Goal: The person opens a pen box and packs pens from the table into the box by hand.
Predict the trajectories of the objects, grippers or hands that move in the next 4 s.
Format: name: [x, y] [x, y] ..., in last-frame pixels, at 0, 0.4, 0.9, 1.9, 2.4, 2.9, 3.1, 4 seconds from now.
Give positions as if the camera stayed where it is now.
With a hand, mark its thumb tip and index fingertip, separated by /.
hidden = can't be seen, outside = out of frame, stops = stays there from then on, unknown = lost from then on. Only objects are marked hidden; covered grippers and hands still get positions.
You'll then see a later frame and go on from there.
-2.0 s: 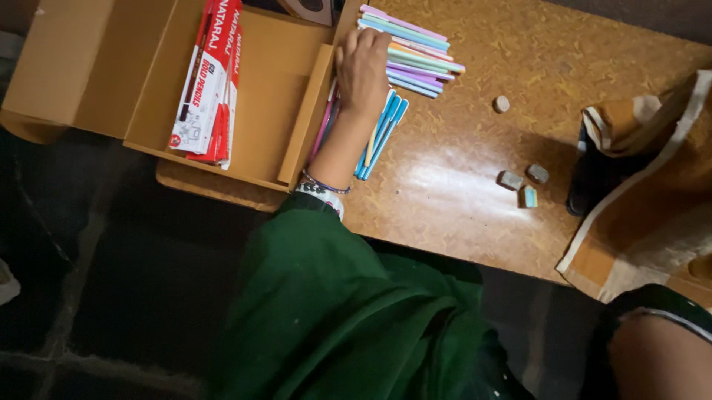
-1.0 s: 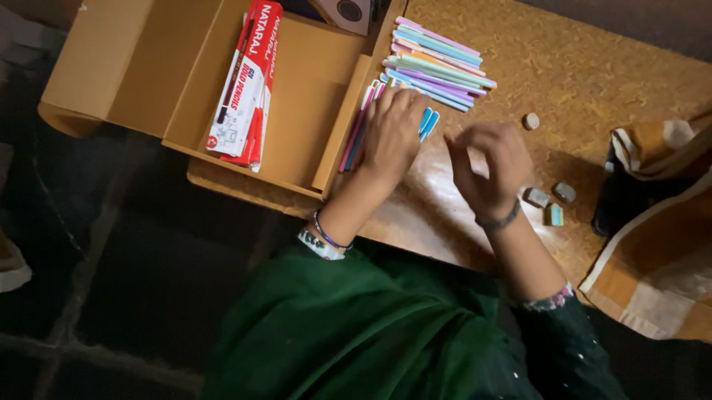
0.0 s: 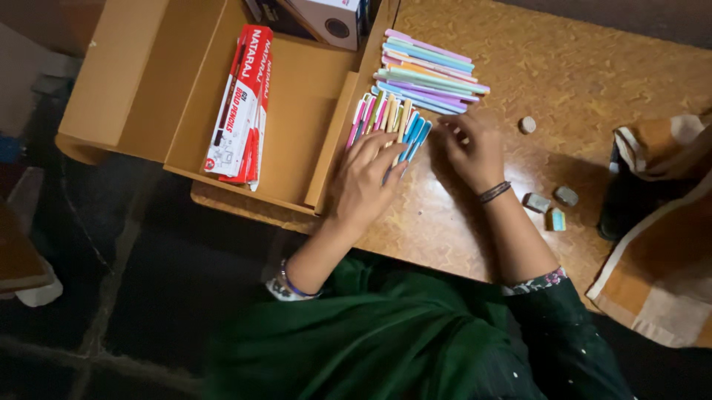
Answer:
blue and white Bitco ball pen box with gold stripes: [317, 20] [317, 20] outside [537, 142] [540, 174] [520, 179] [514, 179] [505, 205]
bunch of pink, gold and blue pens: [384, 128] [405, 143] stops
left hand: [403, 165]/[402, 145] [353, 29]/outside [343, 23]/[350, 4] [464, 134]/[495, 111] [441, 166]/[437, 133] [425, 176]/[433, 159] [425, 184]/[429, 154] [463, 261]/[462, 227]
right hand: [444, 128]/[444, 120] [437, 141]/[435, 132] [439, 141]/[436, 133] [506, 167]/[520, 147] [565, 201]/[555, 198] [555, 199]/[535, 192] [549, 198]/[531, 193] [538, 203]/[551, 187]

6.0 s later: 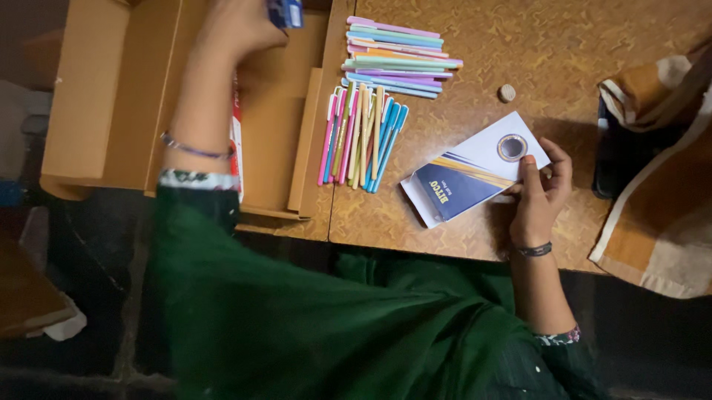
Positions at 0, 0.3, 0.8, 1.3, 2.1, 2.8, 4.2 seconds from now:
blue and white Bitco ball pen box with gold stripes: [475, 170] [470, 170] [470, 166] [474, 165] [473, 158] [486, 162] [421, 198]
red, white and blue Bitco Six Line pen box: [286, 12] [233, 38] [252, 74] [260, 83] [273, 99] stops
left hand: [272, 42]/[260, 18] [247, 84]/[146, 8] [246, 168]/[122, 74] [264, 177]/[133, 102] [259, 131]/[179, 87] [425, 191]/[421, 165] [401, 215]/[392, 163]
right hand: [529, 158]/[542, 142] [523, 159]/[534, 144] [523, 155]/[535, 140] [527, 157]/[540, 143] [526, 157]/[540, 144] [540, 158]/[549, 144] [459, 204]/[445, 178]

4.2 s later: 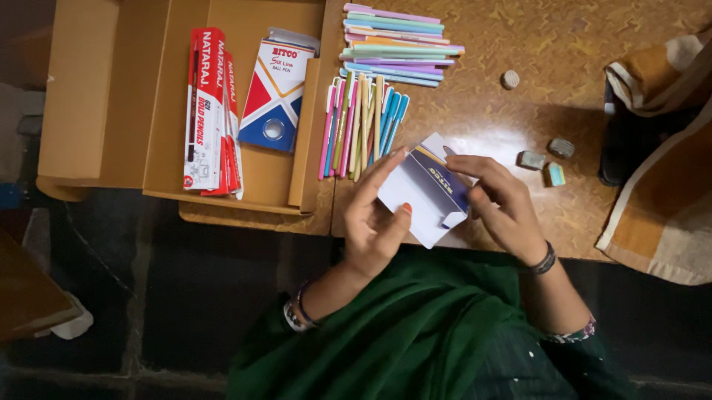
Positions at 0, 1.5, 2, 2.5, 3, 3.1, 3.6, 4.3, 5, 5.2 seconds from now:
blue and white Bitco ball pen box with gold stripes: [428, 187] [270, 225] [265, 218] [277, 219] [344, 193] [361, 186] [429, 169] [470, 172] [465, 187] [459, 184]
bunch of pink, gold and blue pens: [360, 124] [362, 103] [365, 106] [378, 115] [445, 141] [465, 142] [519, 147] [584, 146] stops
left hand: [409, 205]/[398, 152] [190, 250]/[178, 190] [182, 243]/[165, 185] [197, 239]/[180, 175] [321, 189]/[334, 124] [350, 176]/[372, 116] [425, 151]/[452, 116] [462, 153]/[496, 135] [457, 169]/[489, 131] [475, 205]/[478, 118]
right hand: [468, 192]/[453, 165] [319, 132]/[321, 107] [319, 132]/[321, 104] [328, 144]/[336, 115] [401, 161]/[407, 130] [420, 163]/[424, 134] [470, 166]/[467, 142] [466, 220]/[475, 203] [473, 236]/[467, 231] [465, 238]/[466, 233]

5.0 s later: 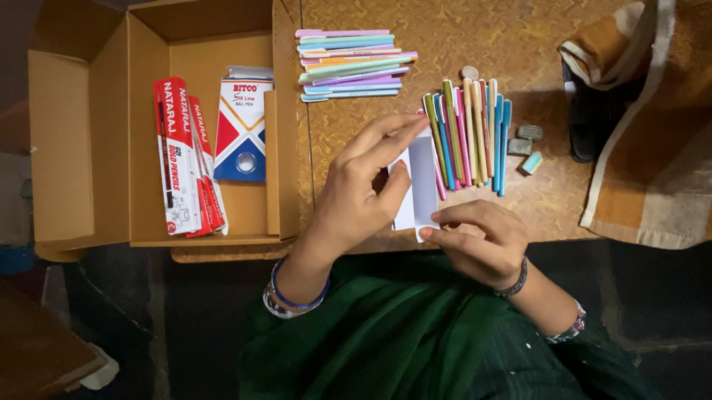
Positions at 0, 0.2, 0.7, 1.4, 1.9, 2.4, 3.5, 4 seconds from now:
blue and white Bitco ball pen box with gold stripes: [416, 183] [411, 181] [398, 188] [406, 191] [410, 193] [408, 197] [418, 204] [418, 204]
olive green pen: [455, 131] [455, 131] [455, 131] [455, 131] [452, 121] [458, 114] [438, 175] [427, 165]
left hand: [404, 167]/[424, 126] [427, 200]/[411, 115] [423, 252]/[392, 125] [425, 244]/[391, 132] [429, 234]/[397, 140] [426, 231]/[395, 148] [432, 244]/[411, 155] [433, 243]/[412, 153]
right hand: [438, 230]/[427, 226] [432, 233]/[428, 228] [435, 236]/[430, 229] [475, 124]/[478, 117] [435, 83]/[453, 77] [451, 79]/[465, 80] [437, 184]/[447, 164] [427, 175]/[434, 163]

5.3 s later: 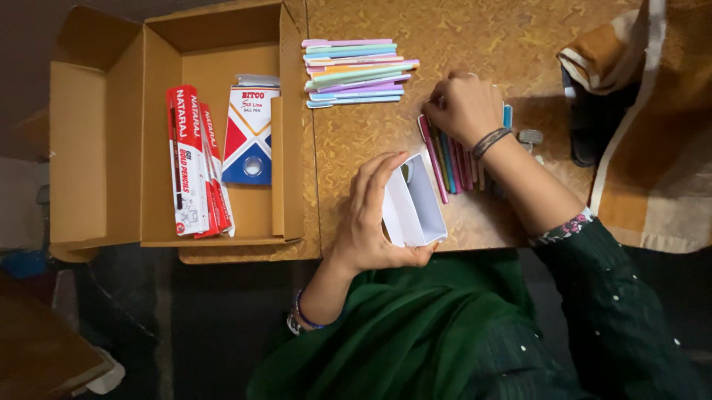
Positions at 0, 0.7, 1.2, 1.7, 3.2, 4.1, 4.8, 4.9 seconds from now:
blue and white Bitco ball pen box with gold stripes: [414, 202] [412, 200] [412, 199] [415, 201] [431, 208] [394, 188] [383, 187] [381, 188]
olive green pen: [438, 150] [435, 137] [502, 145] [428, 196] [435, 167] [409, 214] [397, 214] [395, 215]
left hand: [430, 238]/[402, 155] [429, 238]/[399, 154] [431, 238]/[401, 152] [436, 240]/[404, 153] [450, 240]/[426, 155] [409, 229]/[386, 138] [402, 231]/[372, 141] [402, 231]/[368, 143]
right hand: [427, 105]/[437, 102] [425, 93]/[441, 88] [547, 137]/[564, 124] [446, 197]/[452, 178] [435, 176]/[443, 167] [474, 165]/[482, 161] [472, 156]/[477, 151] [455, 163]/[461, 159]

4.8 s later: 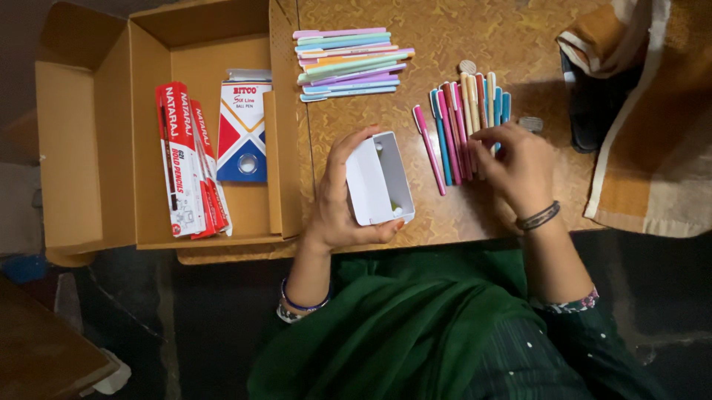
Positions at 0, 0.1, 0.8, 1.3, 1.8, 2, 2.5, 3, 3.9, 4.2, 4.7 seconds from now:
blue and white Bitco ball pen box with gold stripes: [379, 179] [377, 180] [376, 185] [382, 192] stops
pink pen: [429, 150] [429, 150] [425, 132] [536, 220] [415, 215] [411, 219] [395, 218] [394, 225] stops
left hand: [399, 223]/[366, 132] [400, 224]/[362, 134] [403, 229]/[351, 147] [404, 232]/[362, 150] [404, 241]/[365, 160] [405, 241]/[365, 161] [408, 242]/[363, 158] [405, 240]/[358, 158] [405, 236]/[363, 157] stops
right hand: [469, 144]/[474, 139] [452, 152]/[458, 147] [418, 140]/[430, 97] [565, 221]/[651, 188] [427, 223]/[434, 206] [420, 226]/[421, 210] [401, 230]/[404, 218] [434, 203]/[429, 194] [440, 137]/[454, 136] [435, 132]/[454, 130] [435, 132]/[449, 130]

